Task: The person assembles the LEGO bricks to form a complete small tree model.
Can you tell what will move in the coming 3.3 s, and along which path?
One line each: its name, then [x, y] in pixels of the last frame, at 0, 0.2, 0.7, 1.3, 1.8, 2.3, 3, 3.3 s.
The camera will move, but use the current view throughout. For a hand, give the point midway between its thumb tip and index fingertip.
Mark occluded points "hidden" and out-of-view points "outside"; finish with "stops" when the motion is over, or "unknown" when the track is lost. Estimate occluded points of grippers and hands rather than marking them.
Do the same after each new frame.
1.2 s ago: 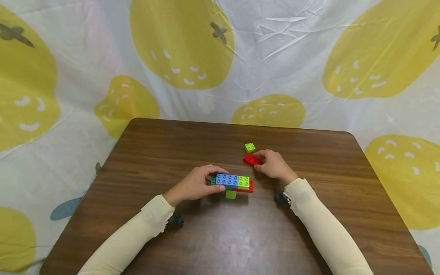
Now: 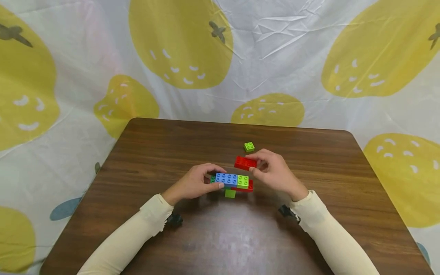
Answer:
red 2x4 LEGO brick: [245, 163] [241, 166] [234, 174] stops
right hand: [249, 163] [244, 166] [238, 174] [236, 176] [236, 176] [236, 176] [236, 175] [241, 166]

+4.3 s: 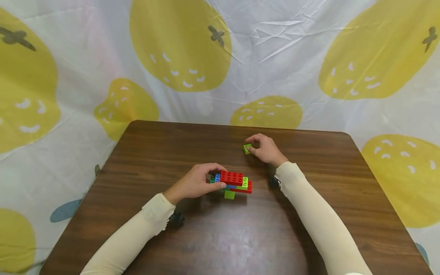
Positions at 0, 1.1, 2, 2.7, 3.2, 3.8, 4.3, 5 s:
lime green 2x2 LEGO brick: [247, 148] [245, 149] [241, 159] [234, 171] [232, 174] stops
right hand: [247, 145] [244, 148] [241, 159] [234, 171] [232, 174] [232, 175] [234, 175] [244, 180]

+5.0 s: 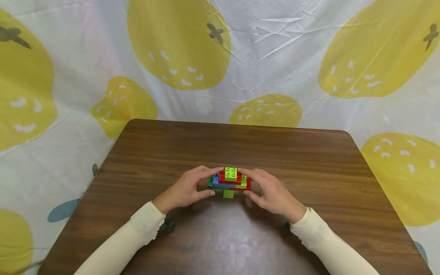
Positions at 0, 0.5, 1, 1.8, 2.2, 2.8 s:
multicolored LEGO tree model: [230, 186] [230, 185] [230, 180] [233, 168] [232, 166] [233, 163]
red 2x4 LEGO brick: [230, 180] [230, 180] [231, 167] [234, 157] stops
lime green 2x2 LEGO brick: [231, 173] [231, 172] [231, 160] [234, 150] stops
left hand: [221, 179] [220, 178] [220, 172] [225, 163] [226, 160] [226, 158]
right hand: [243, 179] [244, 179] [241, 173] [242, 163] stops

